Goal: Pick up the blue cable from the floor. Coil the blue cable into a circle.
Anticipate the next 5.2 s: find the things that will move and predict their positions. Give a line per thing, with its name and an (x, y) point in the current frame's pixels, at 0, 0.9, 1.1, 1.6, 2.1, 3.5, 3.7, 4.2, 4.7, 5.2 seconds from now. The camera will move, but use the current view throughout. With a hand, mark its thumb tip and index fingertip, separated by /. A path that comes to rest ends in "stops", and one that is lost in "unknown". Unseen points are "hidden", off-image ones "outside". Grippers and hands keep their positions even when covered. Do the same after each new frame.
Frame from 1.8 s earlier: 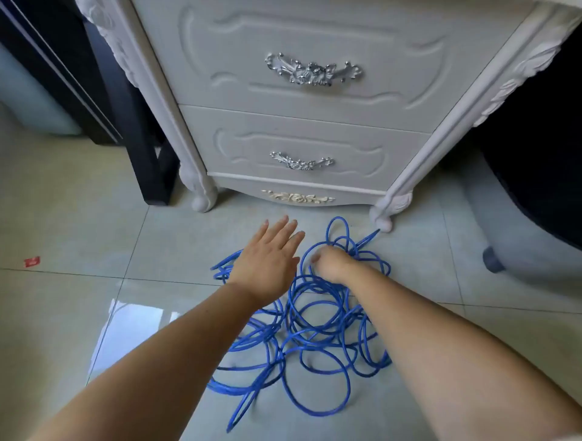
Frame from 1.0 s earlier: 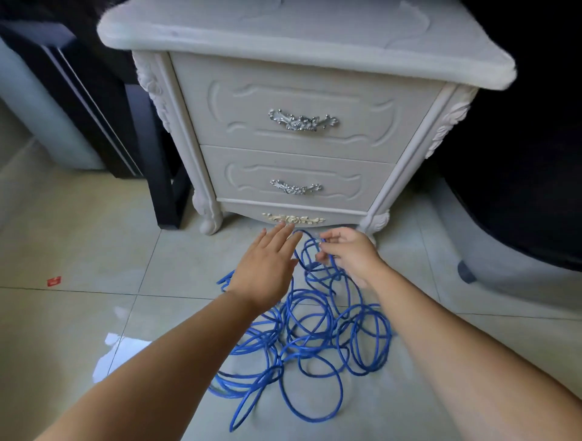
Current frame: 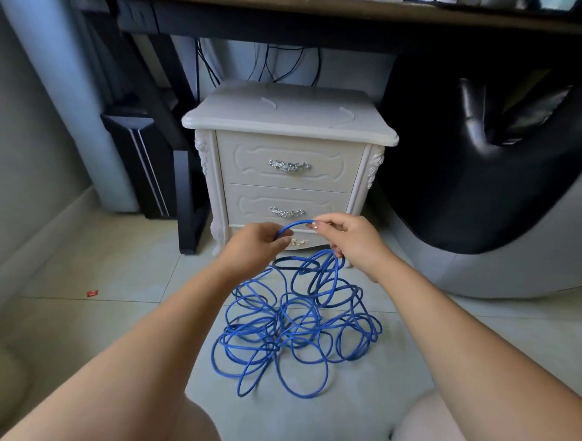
blue network cable: (287, 326) (283, 309) stops
left hand: (289, 235)/(291, 238) (286, 249)/(297, 248) (276, 238)/(291, 233) (287, 230)/(315, 227) (291, 237)/(305, 240) (279, 200)/(281, 220) (263, 186)/(270, 206) (233, 185)/(246, 196) (277, 184)/(288, 204) (304, 214)/(312, 205)
right hand: (313, 224)/(309, 223) (344, 182)/(339, 186) (352, 188)/(344, 192) (315, 216)/(306, 219) (297, 219)/(301, 231) (290, 212)/(276, 208) (302, 225)/(298, 230) (281, 234)/(272, 220) (305, 201)/(295, 195) (304, 202)/(305, 176)

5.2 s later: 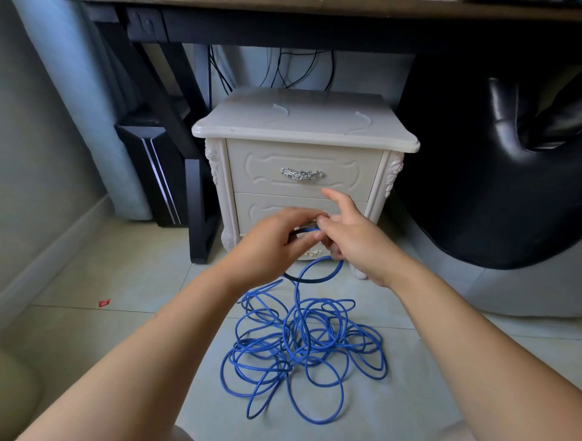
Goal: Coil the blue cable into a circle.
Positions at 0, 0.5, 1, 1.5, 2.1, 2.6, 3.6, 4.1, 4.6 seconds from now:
left hand: (317, 230)/(326, 220) (287, 207)/(294, 220) (298, 211)/(317, 223) (281, 200)/(285, 219) (256, 197)/(266, 211) (281, 205)/(292, 213) (273, 195)/(288, 204) (243, 205)/(253, 206) (255, 207)/(261, 210)
right hand: (318, 216)/(318, 188) (330, 227)/(324, 242) (318, 213)/(316, 229) (326, 219)/(317, 240) (315, 220)/(302, 224) (338, 206)/(335, 221) (328, 209)/(307, 207) (300, 236)/(292, 225) (312, 214)/(303, 216)

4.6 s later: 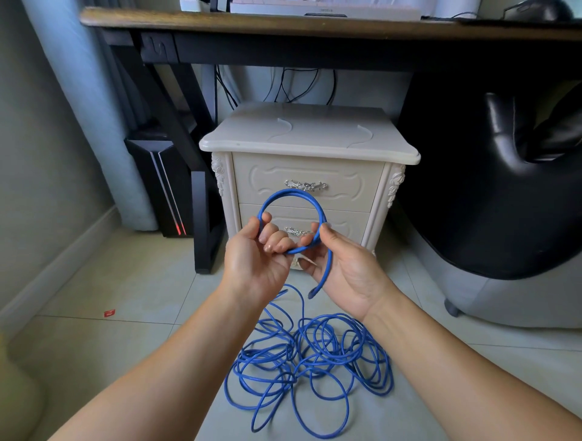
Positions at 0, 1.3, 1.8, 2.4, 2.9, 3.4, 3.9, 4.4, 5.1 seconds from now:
left hand: (261, 219)/(267, 221) (281, 204)/(277, 226) (280, 206)/(274, 227) (273, 208)/(262, 231) (301, 218)/(306, 237) (298, 209)/(297, 238) (278, 206)/(291, 230) (314, 216)/(312, 244) (273, 198)/(284, 221)
right hand: (317, 226)/(308, 228) (326, 225)/(311, 228) (326, 225)/(314, 235) (320, 220)/(305, 235) (319, 222)/(315, 243) (324, 215)/(310, 234) (327, 227)/(319, 233) (319, 236)/(311, 241) (326, 225)/(316, 228)

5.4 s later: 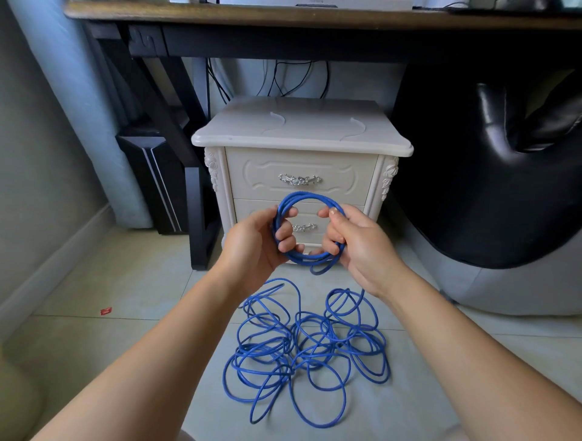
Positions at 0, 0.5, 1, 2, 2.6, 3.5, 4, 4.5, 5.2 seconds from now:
left hand: (278, 207)/(296, 216) (290, 198)/(289, 221) (257, 193)/(271, 212) (287, 193)/(287, 214) (274, 195)/(279, 217) (286, 192)/(287, 219) (296, 202)/(308, 224) (317, 207)/(300, 235) (282, 192)/(282, 223)
right hand: (330, 212)/(318, 216) (314, 220)/(307, 220) (314, 223)/(307, 218) (315, 212)/(307, 216) (327, 202)/(316, 212) (314, 217)/(309, 223) (341, 196)/(334, 209) (310, 226)/(309, 230) (331, 203)/(329, 216)

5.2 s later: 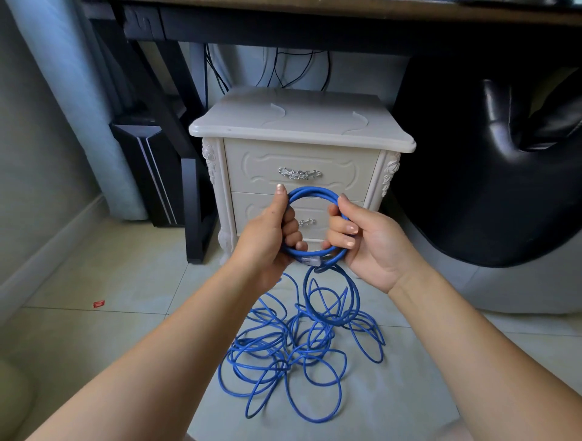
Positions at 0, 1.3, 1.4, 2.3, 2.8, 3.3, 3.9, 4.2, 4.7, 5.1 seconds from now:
left hand: (285, 186)/(284, 218) (291, 192)/(296, 218) (299, 195)/(305, 218) (282, 189)/(275, 218) (294, 201)/(310, 220) (323, 219)/(328, 200) (291, 189)/(303, 185) (291, 192)/(300, 195) (311, 197)/(317, 230) (297, 184)/(281, 215)
right hand: (335, 198)/(332, 211) (341, 185)/(333, 205) (347, 180)/(339, 207) (335, 216)/(317, 224) (338, 200)/(327, 211) (325, 208)/(312, 195) (323, 237)/(317, 238) (334, 207)/(328, 209) (319, 219)/(316, 215) (320, 219)/(312, 235)

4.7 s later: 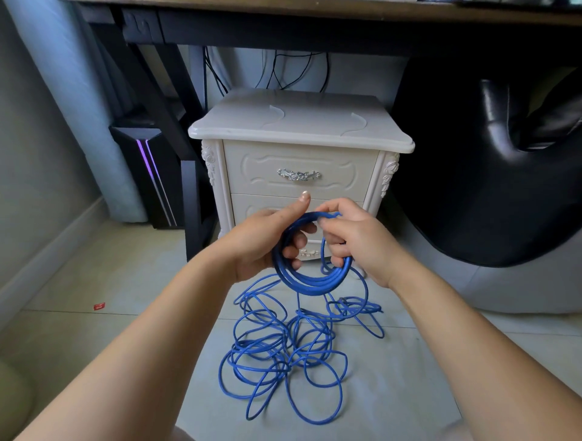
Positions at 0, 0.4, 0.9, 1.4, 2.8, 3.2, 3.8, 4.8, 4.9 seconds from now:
left hand: (310, 198)/(316, 231) (296, 185)/(280, 216) (270, 190)/(271, 226) (290, 195)/(311, 232) (285, 197)/(304, 223) (284, 185)/(288, 211) (260, 185)/(265, 210) (321, 228)/(303, 241) (316, 218)/(300, 237)
right hand: (318, 220)/(315, 216) (319, 220)/(311, 236) (319, 213)/(308, 229) (352, 188)/(345, 226) (330, 215)/(315, 226) (335, 232)/(322, 226) (296, 224)/(302, 213) (309, 235)/(310, 221) (302, 233)/(311, 217)

